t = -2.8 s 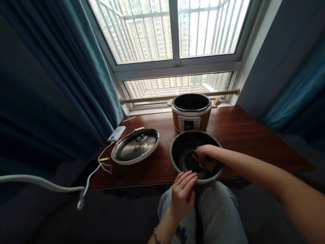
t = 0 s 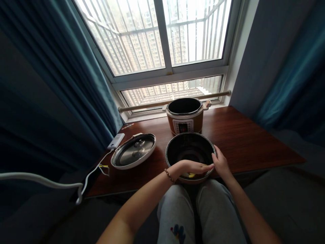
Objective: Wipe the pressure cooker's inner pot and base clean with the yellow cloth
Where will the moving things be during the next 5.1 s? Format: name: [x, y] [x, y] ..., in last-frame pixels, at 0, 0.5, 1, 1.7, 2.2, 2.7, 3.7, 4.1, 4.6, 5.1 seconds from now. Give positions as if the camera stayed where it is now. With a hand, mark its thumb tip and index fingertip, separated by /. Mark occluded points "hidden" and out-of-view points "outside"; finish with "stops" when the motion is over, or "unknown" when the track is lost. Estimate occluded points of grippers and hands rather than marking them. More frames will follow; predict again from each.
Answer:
yellow cloth: [191, 176] [187, 154] [185, 139] [171, 148] [179, 164] [189, 169] [196, 172] [206, 151] [185, 137] [203, 145]
right hand: [214, 153]/[213, 145] [214, 153]/[212, 145] [213, 152]/[213, 145] [213, 153]/[213, 145] [214, 153]/[213, 145] [213, 152]/[215, 144] [200, 180]/[194, 177] [211, 154]/[208, 157] [190, 137]/[190, 139] [205, 148]/[207, 151]

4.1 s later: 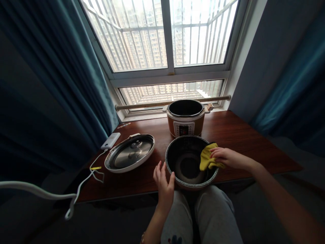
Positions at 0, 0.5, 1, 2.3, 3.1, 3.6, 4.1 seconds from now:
yellow cloth: [209, 157] [187, 141] [206, 149] [189, 177] [174, 152] [183, 143] [186, 142]
left hand: [171, 172]/[167, 163] [171, 173]/[167, 163] [172, 173]/[166, 164] [201, 186]/[200, 182] [171, 159]/[174, 160] [179, 144]/[185, 137] [181, 141]/[186, 135]
right hand: [215, 160]/[211, 163] [192, 140]/[192, 143] [209, 153]/[210, 156] [216, 165]/[220, 156] stops

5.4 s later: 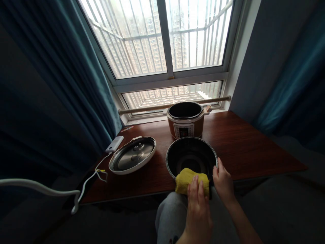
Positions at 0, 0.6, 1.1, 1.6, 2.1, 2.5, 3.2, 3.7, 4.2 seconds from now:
gold inner pot with black lining: [191, 161] [192, 160] [191, 162] [191, 162] [180, 162] [191, 164] [195, 160] [194, 159] [191, 160]
yellow cloth: [191, 181] [186, 183] [220, 177] [248, 172] [211, 168] [213, 166] [215, 164] [213, 164] [210, 163]
left hand: [203, 201]/[204, 182] [174, 181]/[177, 171] [200, 175]/[202, 173] [219, 168]/[217, 172] [194, 162]/[196, 169] [183, 166]/[185, 173] [183, 171]/[185, 171] [182, 172]/[184, 173] [180, 175]/[181, 172]
right hand: [215, 165]/[218, 157] [190, 189]/[185, 184] unknown

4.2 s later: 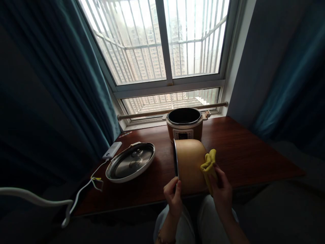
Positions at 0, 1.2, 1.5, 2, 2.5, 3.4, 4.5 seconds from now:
yellow cloth: [210, 169] [208, 159] [209, 161] [212, 167] [196, 166] [206, 158] [192, 164]
left hand: [180, 182]/[181, 179] [182, 198]/[183, 190] [182, 199]/[185, 191] [179, 194]/[181, 181] [183, 190]/[187, 181] [184, 191]/[187, 182] [183, 202]/[186, 191]
right hand: [210, 175]/[213, 168] [209, 164]/[211, 155] [210, 167]/[212, 158] [212, 177]/[216, 166] [194, 184]/[189, 172] [209, 166]/[210, 155] [193, 174]/[188, 165]

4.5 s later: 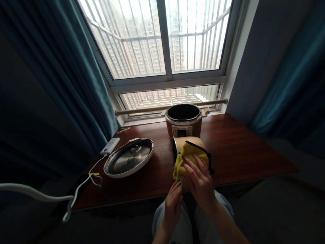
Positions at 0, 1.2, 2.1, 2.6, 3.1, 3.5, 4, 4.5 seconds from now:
gold inner pot with black lining: [191, 163] [192, 167] [193, 170] [191, 168] [201, 164] [183, 162] [184, 162] [187, 160]
yellow cloth: [191, 160] [201, 154] [203, 149] [198, 149] [206, 143] [196, 136] [190, 134] [190, 133]
left hand: [181, 196]/[185, 186] [186, 197]/[187, 185] [191, 206]/[196, 193] [189, 194]/[190, 182] [178, 179]/[176, 185] [189, 192]/[190, 200] [199, 187]/[199, 193] [207, 183]/[206, 188]
right hand: [192, 170]/[187, 161] [197, 164]/[194, 153] [204, 155]/[201, 148] [205, 162]/[193, 148] [214, 148]/[209, 143] [201, 141]/[198, 137] [194, 137]/[193, 133] [196, 135]/[191, 131]

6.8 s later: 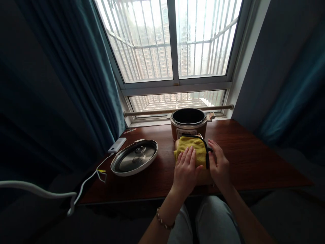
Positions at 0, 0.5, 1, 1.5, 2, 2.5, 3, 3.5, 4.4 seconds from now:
yellow cloth: [191, 150] [187, 145] [188, 143] [179, 149] [187, 164] [176, 162] [186, 166] [174, 161] [172, 159]
left hand: [201, 165]/[197, 150] [197, 150]/[195, 141] [203, 149]/[203, 141] [181, 154]/[179, 145] [202, 179]/[204, 166] [179, 171]/[176, 159] [198, 179]/[200, 167] [172, 166]/[171, 157] [182, 169]/[177, 158]
right hand: [208, 154]/[206, 144] [210, 166]/[206, 161] [209, 168]/[205, 162] [208, 167]/[205, 162] [207, 167]/[202, 162] [207, 162]/[203, 156] [205, 174]/[201, 168] [207, 171]/[202, 167] [205, 158]/[200, 157]

